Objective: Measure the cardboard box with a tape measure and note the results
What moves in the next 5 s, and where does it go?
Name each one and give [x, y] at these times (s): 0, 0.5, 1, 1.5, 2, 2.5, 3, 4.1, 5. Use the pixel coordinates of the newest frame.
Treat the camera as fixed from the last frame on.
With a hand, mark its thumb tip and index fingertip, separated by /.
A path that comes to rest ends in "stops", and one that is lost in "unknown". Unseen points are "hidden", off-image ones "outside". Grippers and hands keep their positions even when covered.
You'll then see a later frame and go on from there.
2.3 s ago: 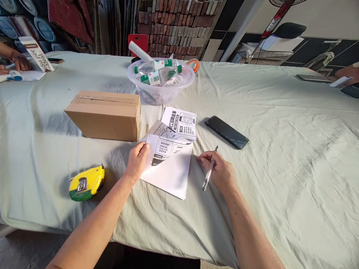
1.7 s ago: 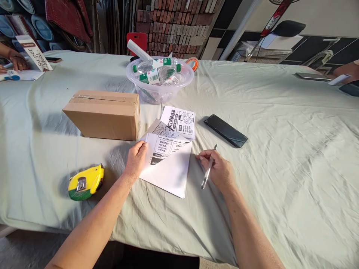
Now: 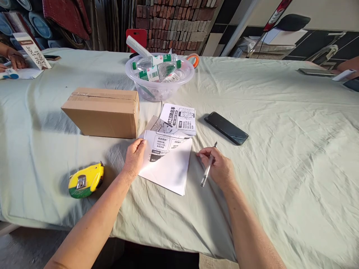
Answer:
clear pen: [209, 165] [208, 165] [197, 169] [173, 172] [173, 169] [182, 165] [189, 159] [194, 158] [194, 165]
printed paper sheet: [162, 143] [160, 142] [156, 136] [158, 137] [163, 134] [158, 132] [158, 131] [157, 130] [153, 128]
left hand: [147, 140]/[150, 145] [146, 139]/[146, 142] [138, 135]/[138, 138] [142, 135]/[141, 138] [149, 143]/[147, 137] [148, 142]/[145, 137] [148, 141]/[144, 136] [145, 140]/[143, 136] [142, 139]/[139, 137]
right hand: [201, 156]/[200, 155] [202, 155]/[200, 154] [191, 158]/[186, 154] [167, 165]/[160, 155] [167, 163]/[161, 152] [174, 156]/[171, 145] [182, 150]/[181, 140] [190, 150]/[188, 143] [187, 154]/[185, 147]

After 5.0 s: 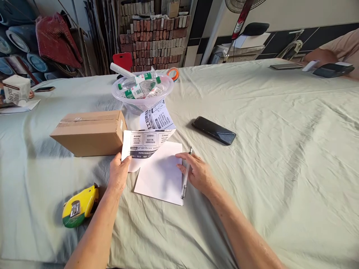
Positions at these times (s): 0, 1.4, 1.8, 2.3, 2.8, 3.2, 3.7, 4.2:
right hand: [179, 164]/[175, 157] [179, 166]/[179, 165] stops

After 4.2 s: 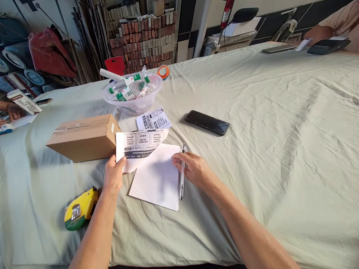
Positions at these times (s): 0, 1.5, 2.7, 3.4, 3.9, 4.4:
clear pen: [183, 173] [182, 171] [184, 172] [177, 180] [179, 177] [180, 177]
right hand: [174, 162]/[172, 161] [175, 162]/[172, 160] [176, 162]/[173, 161] [167, 175]/[161, 165] [169, 171]/[166, 164] [170, 171]/[168, 164]

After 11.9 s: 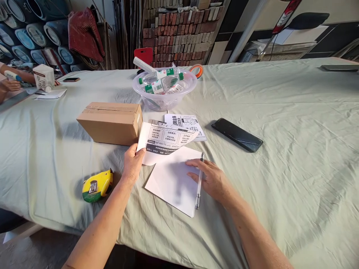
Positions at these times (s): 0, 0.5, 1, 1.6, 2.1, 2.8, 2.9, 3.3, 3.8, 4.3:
clear pen: [200, 181] [200, 181] [200, 181] [200, 181] [200, 180] [200, 181] [200, 181] [200, 181] [200, 181] [207, 176]
right hand: [190, 171]/[187, 165] [189, 171]/[187, 164] [189, 171]/[187, 164] [189, 171]/[187, 165] [190, 172]/[187, 165] [190, 171]/[187, 165] [189, 171]/[186, 164] [189, 171]/[186, 164] [190, 172]/[186, 164] [205, 165]/[194, 158]

